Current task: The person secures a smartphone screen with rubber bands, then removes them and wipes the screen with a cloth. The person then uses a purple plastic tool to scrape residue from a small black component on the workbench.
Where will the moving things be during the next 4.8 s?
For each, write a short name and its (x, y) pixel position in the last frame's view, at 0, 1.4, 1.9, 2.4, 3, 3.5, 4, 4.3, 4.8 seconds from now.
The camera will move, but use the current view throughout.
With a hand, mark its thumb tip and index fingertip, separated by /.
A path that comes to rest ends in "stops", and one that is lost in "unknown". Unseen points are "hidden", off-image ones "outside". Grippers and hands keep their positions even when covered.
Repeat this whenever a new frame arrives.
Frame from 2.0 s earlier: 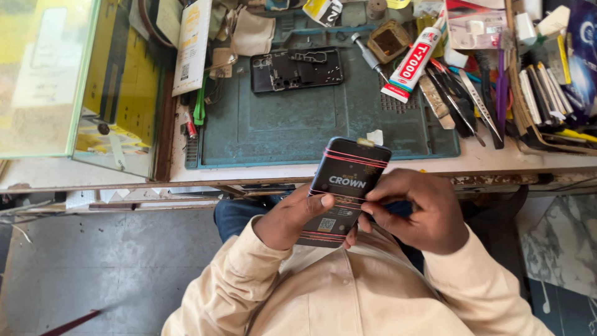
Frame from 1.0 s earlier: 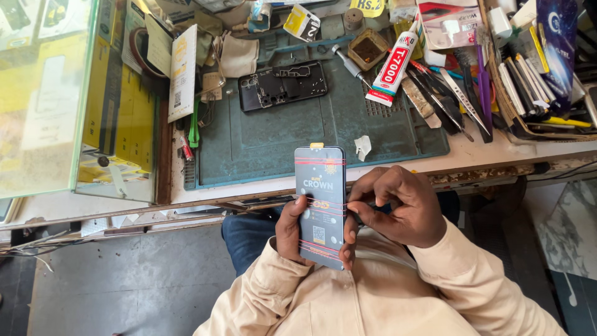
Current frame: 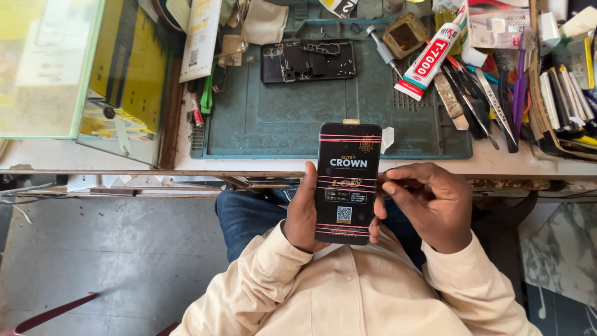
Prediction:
smartphone wrapped in rubber bands: (347, 184) (354, 185) (343, 187) (350, 187) (347, 186) (346, 185) (333, 159) (350, 155) (380, 158)
left hand: (304, 159)/(377, 175) (308, 162)/(382, 182) (301, 161)/(376, 176) (307, 163)/(379, 179) (306, 162)/(377, 176) (305, 162)/(376, 175) (309, 164)/(356, 148) (333, 165)/(349, 125) (364, 170)/(358, 130)
right hand: (390, 190)/(388, 176) (388, 189)/(391, 180) (388, 188)/(384, 175) (392, 190)/(388, 177) (390, 189)/(385, 177) (393, 193)/(380, 177) (348, 215)/(374, 138) (339, 215)/(373, 133) (360, 202)/(390, 125)

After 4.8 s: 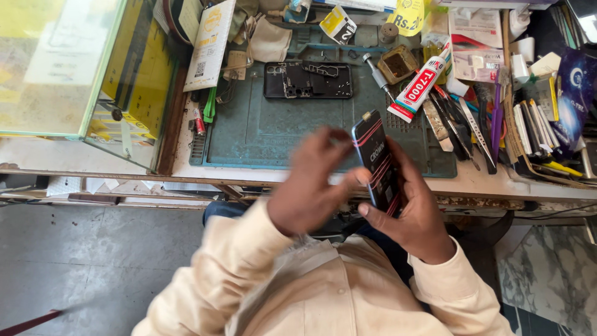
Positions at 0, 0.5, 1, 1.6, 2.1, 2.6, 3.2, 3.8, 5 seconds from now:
smartphone wrapped in rubber bands: (380, 168) (391, 165) (387, 169) (390, 169) (374, 154) (345, 147) (346, 147) (347, 145) (399, 137)
white and yellow LCD packet: (210, 46) (219, 29) outside (254, 106) (313, 149) (315, 160) (315, 160) (315, 160) (331, 142)
left hand: (368, 176)/(362, 141) (236, 57)/(206, 29) (192, 26)/(189, 15) (218, 116)/(228, 92) (298, 125)/(319, 109) (299, 126)/(323, 81) (334, 184)/(328, 83) (329, 178)/(329, 106) (326, 189)/(334, 98)
right hand: (361, 208)/(389, 139) (373, 203)/(409, 137) (370, 208)/(401, 141) (380, 210)/(400, 143) (372, 196)/(389, 123) (358, 181)/(349, 116) (355, 182)/(352, 112) (362, 178)/(354, 117) (399, 176)/(415, 105)

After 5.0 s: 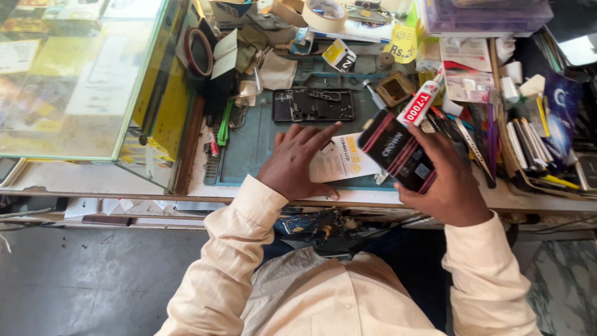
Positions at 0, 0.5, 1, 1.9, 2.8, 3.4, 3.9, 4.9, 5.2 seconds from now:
smartphone wrapped in rubber bands: (399, 152) (419, 179) (417, 178) (418, 211) (431, 225) (460, 253) (497, 266) (466, 219) (461, 221)
white and yellow LCD packet: (338, 158) (331, 158) (210, 25) (216, 88) stops
wooden drawer: (485, 215) (485, 215) (485, 215) (485, 215) (528, 228) (529, 242) stops
left hand: (333, 202)/(338, 119) (318, 182)/(321, 142) (189, 37)/(191, 10) (412, 187)/(429, 185) (443, 199)/(455, 204) (472, 217)/(484, 244) (492, 225)/(503, 251) (425, 218)/(436, 236) (421, 213)/(434, 228)
right hand: (401, 188)/(412, 123) (417, 211)/(433, 149) (413, 208)/(431, 147) (405, 249)/(448, 195) (586, 273)/(544, 265) (541, 298)/(553, 275) (490, 277)/(495, 239) (444, 230)/(469, 194) (447, 231)/(475, 199)

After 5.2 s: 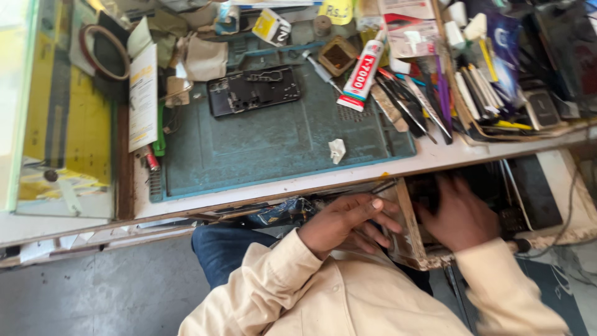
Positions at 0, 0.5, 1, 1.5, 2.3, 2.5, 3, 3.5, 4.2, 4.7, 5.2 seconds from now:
wooden drawer: (494, 205) (475, 212) (474, 183) (477, 189) stops
small white paper scrap: (337, 150) (337, 150) (337, 150) (337, 150) (337, 150) (337, 150) (337, 150) (337, 150) (372, 139) (299, 140) (300, 161)
left hand: (378, 200)/(396, 210) (287, 152)/(285, 143) (295, 163)/(293, 153) (283, 159)/(277, 146) (231, 131)/(215, 110) (227, 128)/(216, 114) (231, 124)/(223, 114) (234, 123)/(229, 112) (236, 127)/(233, 122) (293, 149)/(296, 138) (288, 166)/(295, 169)
right hand: (415, 206)/(438, 168) (458, 232)/(451, 229) (444, 176)/(440, 158) (430, 170)/(431, 156) (422, 170)/(422, 162) (422, 170)/(423, 165) (427, 172)/(428, 171) (338, 172)/(344, 149) (370, 143)/(375, 129) (309, 155)/(301, 143) (305, 167)/(279, 157)

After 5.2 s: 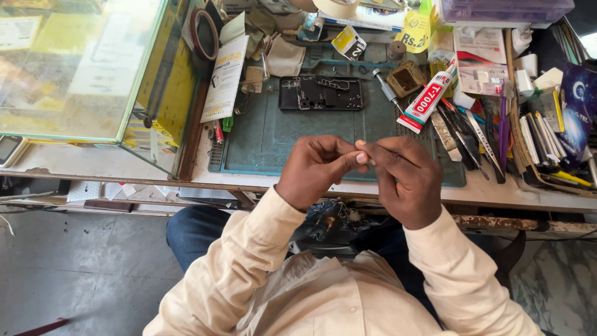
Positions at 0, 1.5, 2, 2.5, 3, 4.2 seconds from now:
black motherboard cover plate: (312, 94) (312, 94) (321, 94) (320, 94) (317, 95) (298, 52)
small black speaker module: (333, 84) (333, 84) (344, 86) (344, 80) (338, 82) (343, 63)
left hand: (362, 153)/(364, 158) (313, 85)/(312, 62) (310, 87)/(306, 73) (312, 104)/(306, 79) (316, 111)/(310, 78) (282, 56)/(287, 16)
right hand: (376, 157)/(361, 141) (375, 98)/(375, 89) (357, 91)/(360, 80) (357, 81)/(357, 77) (351, 80)/(350, 75) (359, 65)/(359, 64)

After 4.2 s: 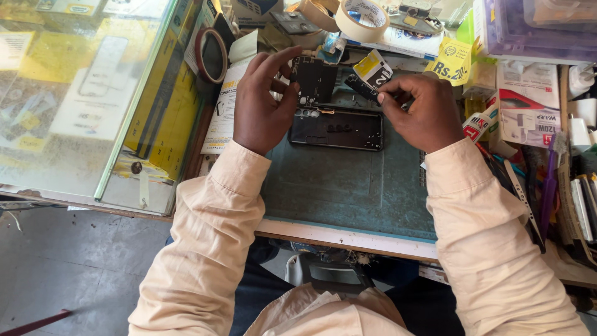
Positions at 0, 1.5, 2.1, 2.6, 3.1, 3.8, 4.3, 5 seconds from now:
black motherboard cover plate: (312, 80) (307, 111) (314, 114) (316, 114) (317, 117) (333, 125) stops
small black speaker module: (364, 88) (358, 104) (357, 102) (357, 103) (357, 104) (350, 107) (348, 106) (353, 111)
left hand: (293, 86)/(300, 44) (290, 102)/(300, 82) (291, 106)/(305, 87) (294, 109)/(311, 85) (301, 113)/(304, 93) (328, 120)/(339, 90) (331, 118)/(338, 97) (331, 112)/(334, 102)
right hand: (383, 96)/(383, 94) (377, 108)/(378, 105) (378, 104)/(377, 101) (377, 106)/(377, 101) (376, 107)/(376, 101) (372, 111)/(371, 105) (369, 113)/(364, 103) (378, 108)/(380, 99)

